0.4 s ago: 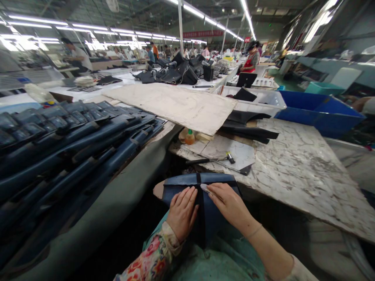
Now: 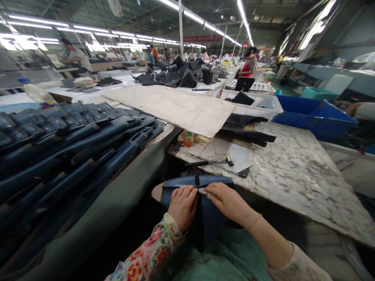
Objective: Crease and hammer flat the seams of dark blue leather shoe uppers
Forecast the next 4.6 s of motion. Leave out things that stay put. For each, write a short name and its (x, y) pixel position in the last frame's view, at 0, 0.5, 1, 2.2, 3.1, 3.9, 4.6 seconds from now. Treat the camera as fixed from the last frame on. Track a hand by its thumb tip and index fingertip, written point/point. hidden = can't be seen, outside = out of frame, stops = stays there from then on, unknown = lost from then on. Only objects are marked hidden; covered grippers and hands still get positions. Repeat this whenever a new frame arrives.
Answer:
dark blue leather shoe upper: (200, 209) (200, 203) (203, 201) (194, 208) (206, 199) (196, 203) (200, 202)
small silver creasing tool: (202, 191) (200, 189) (205, 186) (193, 189) (166, 188) (196, 197) (197, 196)
left hand: (197, 196)/(198, 192) (195, 198)/(200, 191) (199, 200)/(202, 192) (188, 200)/(191, 190) (161, 201)/(165, 190) (189, 162)/(189, 160) (202, 166)/(199, 164)
right hand: (209, 196)/(203, 193) (208, 196)/(200, 189) (216, 196)/(205, 187) (202, 197)/(192, 189) (174, 195)/(166, 188) (205, 207)/(196, 197) (205, 207)/(198, 195)

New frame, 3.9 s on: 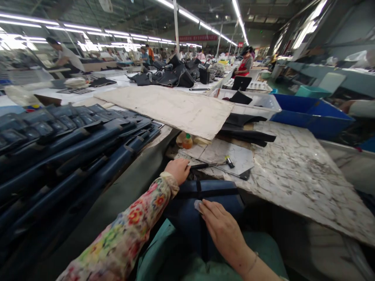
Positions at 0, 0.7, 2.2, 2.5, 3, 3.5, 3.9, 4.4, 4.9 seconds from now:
small mallet with black handle: (211, 165) (213, 162) (190, 210) (204, 205) (214, 201) (161, 222) (139, 224) (215, 158) (219, 162)
small silver creasing tool: (198, 205) (199, 205) (205, 214) (205, 214) (206, 214) (204, 216) (204, 214) (228, 202) (239, 192)
left hand: (190, 167)/(189, 164) (203, 170)/(200, 168) (169, 232)/(170, 231) (184, 222)/(183, 229) (194, 218)/(192, 224) (140, 253)/(141, 261) (116, 256)/(122, 249) (200, 167)/(200, 164) (184, 180)/(184, 175)
right hand: (208, 216)/(198, 205) (208, 216)/(200, 203) (216, 226)/(205, 212) (216, 226)/(205, 213) (215, 227)/(206, 214) (214, 228)/(205, 214) (216, 226)/(203, 213) (237, 210)/(232, 196) (242, 199)/(237, 191)

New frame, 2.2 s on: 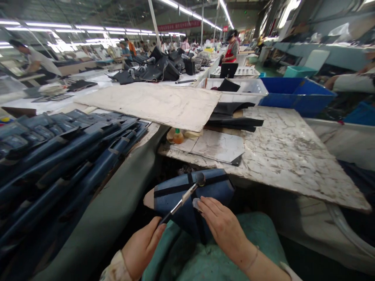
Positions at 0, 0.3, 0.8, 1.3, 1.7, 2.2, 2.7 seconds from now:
small mallet with black handle: (182, 201) (195, 195) (202, 190) (151, 218) (130, 223) (203, 148) (206, 152)
small silver creasing tool: (196, 203) (197, 203) (198, 203) (195, 205) (195, 203) (218, 188) (227, 177)
left hand: (162, 225)/(165, 224) (176, 214)/(177, 220) (185, 208)/(184, 214) (135, 248)/(138, 256) (112, 255)/(119, 248) (189, 159)/(190, 157) (175, 174)/(176, 169)
right hand: (207, 212)/(196, 201) (207, 212)/(196, 202) (206, 213)/(197, 202) (205, 214)/(196, 203) (207, 212)/(194, 202) (226, 194)/(221, 182) (230, 184)/(225, 177)

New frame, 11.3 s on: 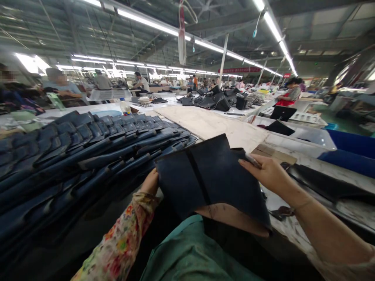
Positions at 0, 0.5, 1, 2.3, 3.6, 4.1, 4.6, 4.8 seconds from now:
dark blue leather shoe upper: (210, 183) (222, 205) (234, 223) (217, 222) (215, 213) stops
small silver creasing tool: (252, 160) (245, 171) (282, 204) (267, 238) (271, 235) (273, 222) (276, 211) (266, 203)
left hand: (168, 168)/(168, 165) (183, 187)/(184, 186) (188, 188)/(193, 189) (241, 212)/(248, 203) (255, 215)/(262, 215) (262, 220)/(267, 216) (257, 220)/(261, 213) (255, 219)/(260, 213)
right hand: (240, 162)/(245, 170) (242, 173)/(248, 179) (276, 203)/(280, 209) (268, 239)/(261, 223) (273, 239)/(265, 226) (308, 239)/(306, 230) (279, 217)/(274, 208) (272, 213)/(266, 204)

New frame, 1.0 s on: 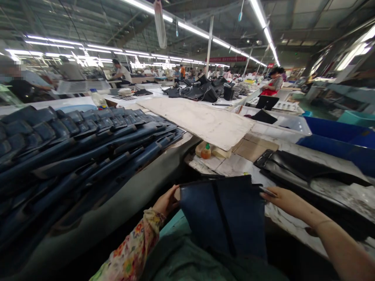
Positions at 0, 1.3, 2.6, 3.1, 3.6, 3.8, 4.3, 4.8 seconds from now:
dark blue leather shoe upper: (223, 215) (206, 217) (204, 207) (205, 206) (203, 205) (204, 205) (203, 206) (211, 215)
small silver creasing tool: (267, 191) (253, 225) (257, 222) (259, 210) (261, 199) (252, 192) (236, 196) (218, 194)
left hand: (176, 185)/(181, 185) (229, 204)/(235, 194) (242, 205)/(248, 204) (249, 209)/(253, 204) (244, 210)/(248, 202) (242, 209)/(246, 202) (227, 207)/(233, 199) (212, 202)/(217, 197)
right hand: (261, 192)/(265, 196) (254, 227)/(247, 211) (259, 225)/(251, 214) (289, 221)/(287, 212) (264, 205)/(260, 196) (258, 201)/(252, 193) (241, 204)/(235, 198) (223, 202)/(217, 194)

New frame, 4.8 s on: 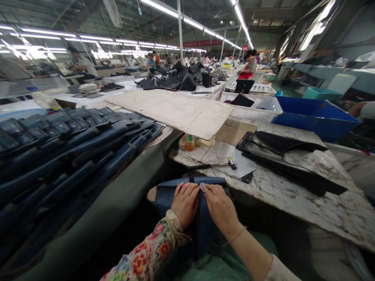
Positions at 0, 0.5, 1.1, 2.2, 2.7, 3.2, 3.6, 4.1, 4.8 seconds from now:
dark blue leather shoe upper: (197, 209) (195, 213) (193, 213) (194, 213) (193, 210) (193, 207) (193, 210) (190, 211) (191, 204)
small silver creasing tool: (202, 187) (201, 190) (197, 190) (198, 189) (195, 189) (194, 184) (211, 187) (183, 188) (160, 188)
left hand: (197, 196)/(202, 189) (190, 207)/(194, 195) (186, 194)/(188, 189) (191, 192)/(193, 191) (187, 196)/(195, 190) (189, 197)/(194, 191) (182, 194)/(187, 190) (177, 196)/(182, 189) (156, 197)/(159, 189)
right hand: (207, 194)/(201, 187) (207, 195)/(201, 190) (202, 193)/(197, 191) (202, 191)/(197, 190) (200, 193)/(196, 190) (200, 191)/(194, 184) (217, 193)/(210, 187) (188, 193)/(181, 189) (164, 192)/(158, 189)

